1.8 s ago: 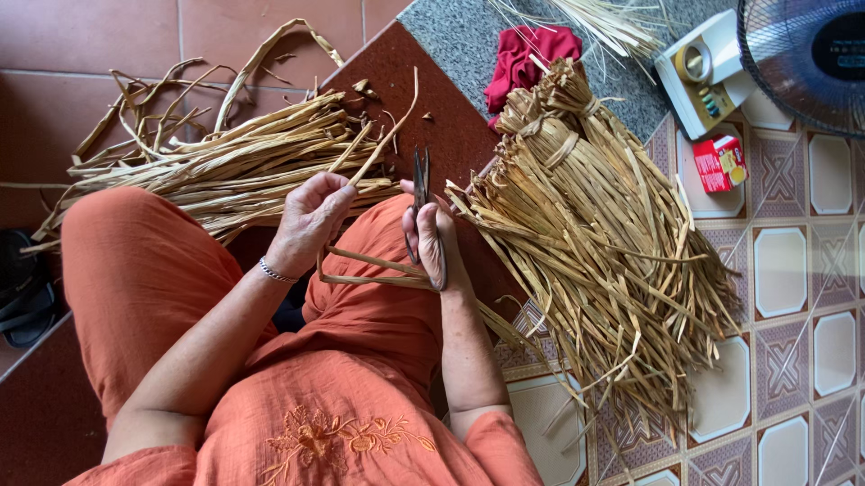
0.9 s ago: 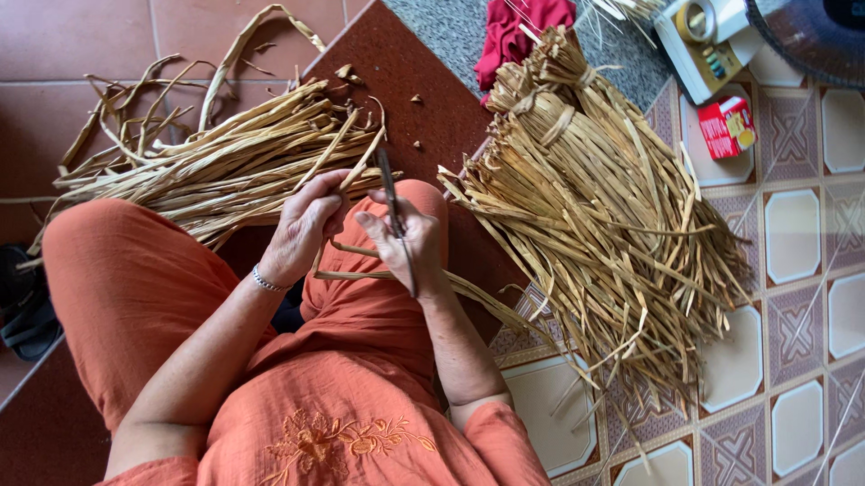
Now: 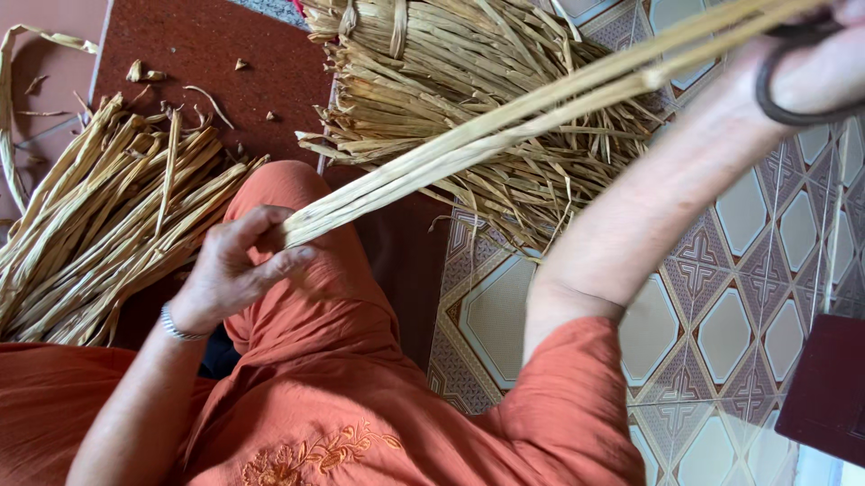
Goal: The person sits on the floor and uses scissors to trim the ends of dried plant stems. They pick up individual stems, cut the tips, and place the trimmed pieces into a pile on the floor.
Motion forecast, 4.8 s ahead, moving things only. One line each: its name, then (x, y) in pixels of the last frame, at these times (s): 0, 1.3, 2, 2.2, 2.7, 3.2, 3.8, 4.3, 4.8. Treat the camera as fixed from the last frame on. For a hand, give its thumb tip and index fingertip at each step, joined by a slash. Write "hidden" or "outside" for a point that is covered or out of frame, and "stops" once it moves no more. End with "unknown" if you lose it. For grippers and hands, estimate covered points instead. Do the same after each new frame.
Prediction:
metal scissors with loop handles: (808, 54) (397, 174) (266, 164) (264, 152) (257, 134) (250, 141) (238, 175) (234, 184) (225, 195)
handful of long dried stems: hidden hidden hidden hidden (113, 218) (94, 224) (183, 264) (192, 278) (194, 276)
left hand: (304, 257)/(297, 225) (162, 121)/(141, 96) (199, 206)/(184, 194) (188, 188)/(174, 182) (170, 194)/(156, 177) (160, 189)/(130, 176) (219, 218)/(221, 201) (175, 207)/(171, 196) (170, 199)/(172, 194)
right hand: outside/(864, 13) (398, 153)/(373, 157) (241, 144)/(231, 147) (232, 133)/(224, 139) (209, 112)/(211, 120) (209, 123)/(213, 127) (199, 185)/(199, 164) (200, 210)/(208, 188) (195, 207)/(195, 198)

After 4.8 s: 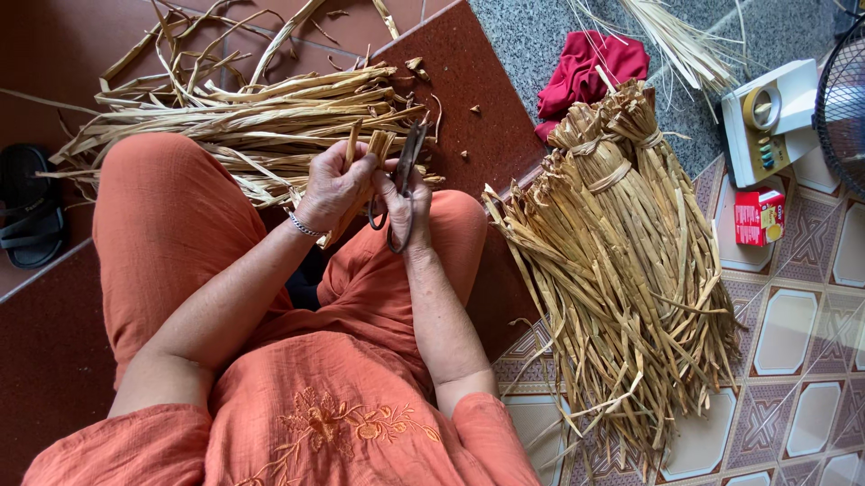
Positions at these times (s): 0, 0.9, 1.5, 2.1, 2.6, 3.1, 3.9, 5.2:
metal scissors with loop handles: (403, 182) (381, 195) (396, 181) (415, 185) (381, 182) (375, 190) (373, 189) (422, 169)
handful of long dried stems: (334, 216) (323, 209) (325, 215) (319, 212) (311, 205) stops
left hand: (372, 157)/(374, 154) (360, 147)/(362, 163) (369, 164)/(370, 170) (377, 187)/(373, 148) (356, 148)/(359, 146) (357, 151)/(359, 155) (353, 150)/(355, 156) (347, 155)/(349, 164)
right hand: (379, 174)/(382, 168) (372, 183)/(371, 183) (393, 173)/(382, 178) (393, 170)/(396, 169) (366, 166)/(363, 157) (367, 177)/(362, 173) (367, 177)/(361, 186) (459, 154)/(415, 143)

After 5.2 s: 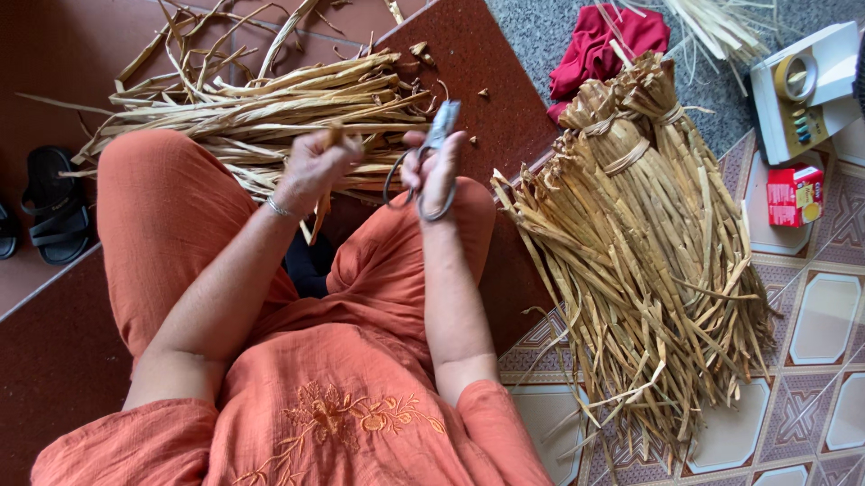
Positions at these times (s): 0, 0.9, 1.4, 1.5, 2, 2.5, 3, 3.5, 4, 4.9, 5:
metal scissors with loop handles: (428, 157) (444, 164) (443, 162) (442, 161) (437, 163) (388, 166) (385, 175) (383, 173) (391, 175) (420, 158) (422, 158)
handful of long dried stems: (318, 203) (323, 175) (334, 180) (329, 184) (331, 188) (326, 185) (325, 185) (325, 182) (325, 179) (345, 189) (347, 188)
left hand: (352, 145)/(354, 155) (370, 160)/(368, 154) (379, 174)/(375, 161) (379, 162)/(379, 154) (392, 160)/(383, 160) (365, 127)/(363, 128) (371, 135)/(366, 139) (367, 130)/(366, 134) (380, 128)/(377, 137) (388, 155)/(400, 126) (388, 143)/(400, 123)
right hand: (465, 140)/(421, 130) (437, 134)/(433, 135) (414, 147)/(425, 134) (407, 147)/(421, 131) (404, 153)/(416, 137) (383, 152)/(367, 142) (378, 160)/(369, 164) (379, 152)/(363, 179) (390, 145)/(372, 173) (397, 138)/(394, 138) (403, 138)/(399, 135)

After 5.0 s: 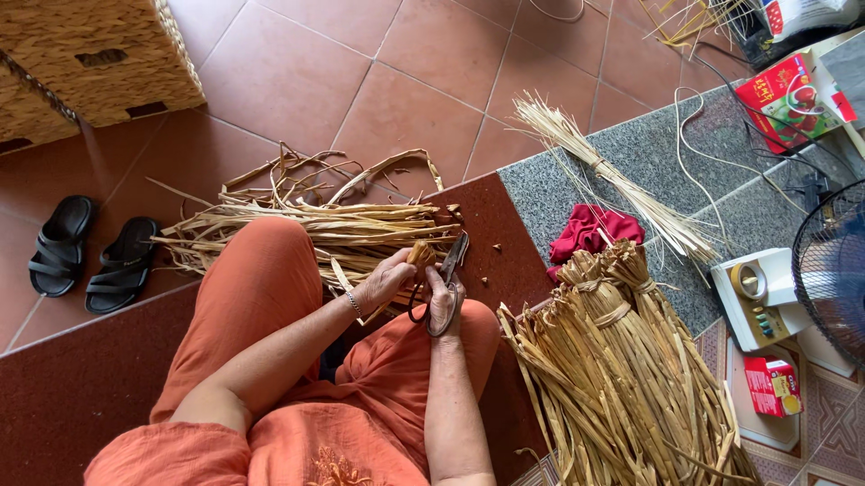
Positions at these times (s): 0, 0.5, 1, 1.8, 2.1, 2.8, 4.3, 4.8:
metal scissors with loop handles: (443, 282) (442, 283) (487, 300) outside outside outside (448, 327) (445, 329)
handful of long dried stems: (376, 294) (372, 302) (361, 264) (466, 330) (467, 334) (415, 310) (399, 319) (400, 324)
left hand: (418, 266)/(431, 254) (417, 270)/(413, 258) (416, 297)/(418, 300) (385, 213)/(397, 219) (401, 203)/(412, 209) (429, 232)/(427, 229) (439, 278)/(438, 277) (440, 285)/(442, 284)
right hand: (431, 264)/(429, 261) (427, 267)/(425, 264) (484, 276)/(478, 275) outside outside outside (450, 321)/(435, 308) (453, 320)/(428, 325)

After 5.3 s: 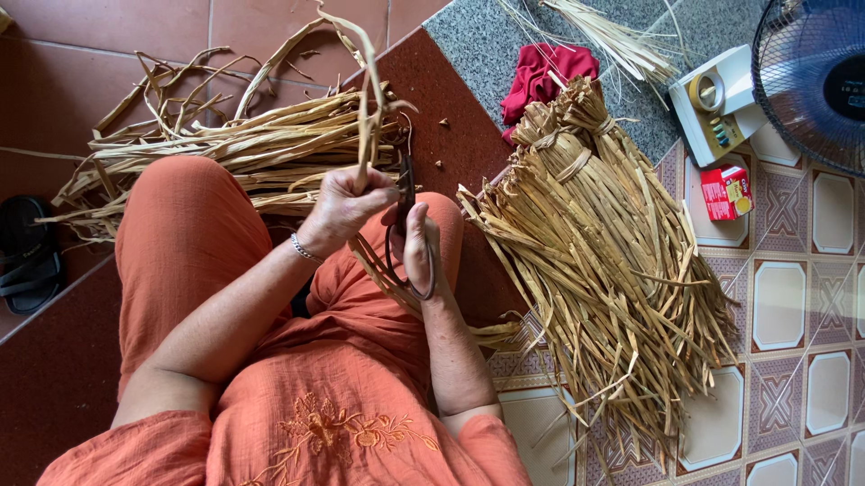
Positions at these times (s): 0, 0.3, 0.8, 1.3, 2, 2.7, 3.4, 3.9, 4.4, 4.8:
metal scissors with loop handles: (407, 216) (459, 206) (466, 211) (412, 225) (408, 222) (412, 232) (448, 210) (412, 222) (503, 213) (806, 389)
handful of long dried stems: (358, 243) (351, 248) (347, 249) (353, 243) (356, 246) (359, 253) (352, 259) (362, 268) (403, 251) (584, 295)
left hand: (392, 192)/(394, 193) (388, 192)/(390, 189) (378, 176)/(374, 171) (372, 171)/(375, 177) (376, 178)/(378, 176) (375, 183)/(375, 191) (376, 195)/(375, 201) (356, 184)/(386, 166) (395, 268)/(408, 244) (416, 306)/(433, 288)
right hand: (430, 202)/(392, 219) (470, 189)/(440, 184) (456, 200)/(456, 176) (430, 213)/(388, 207) (433, 208)/(383, 226) (439, 219)/(393, 220) (468, 198)/(429, 197) (385, 219)/(384, 211) (486, 190)/(469, 190) outside

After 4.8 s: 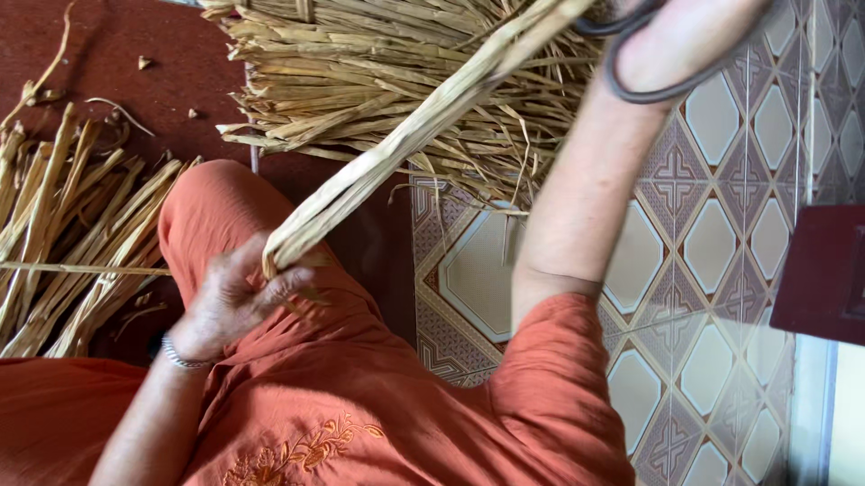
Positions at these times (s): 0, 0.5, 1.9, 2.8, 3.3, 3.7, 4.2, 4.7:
metal scissors with loop handles: (662, 30) (694, 112) (203, 178) (183, 165) (166, 212) (158, 231) (164, 234) (197, 152)
handful of long dried stems: (412, 135) (468, 133) hidden hidden hidden hidden hidden hidden
single dried stem: hidden hidden (110, 272) (136, 295) (96, 272) (89, 277) stops
left hand: (294, 284)/(294, 254) (312, 174)/(289, 147) (94, 242)/(87, 249) (163, 258)/(165, 254) (79, 210)/(91, 206) (84, 217)/(86, 215) (91, 216)/(94, 219) (85, 219)/(70, 219)
right hand: outside (721, 74)/(701, 89) (186, 139)/(162, 158) (145, 185)/(147, 155) (146, 207)/(131, 208) (125, 234)/(130, 226) (130, 234)/(149, 230) (199, 105)/(157, 133)

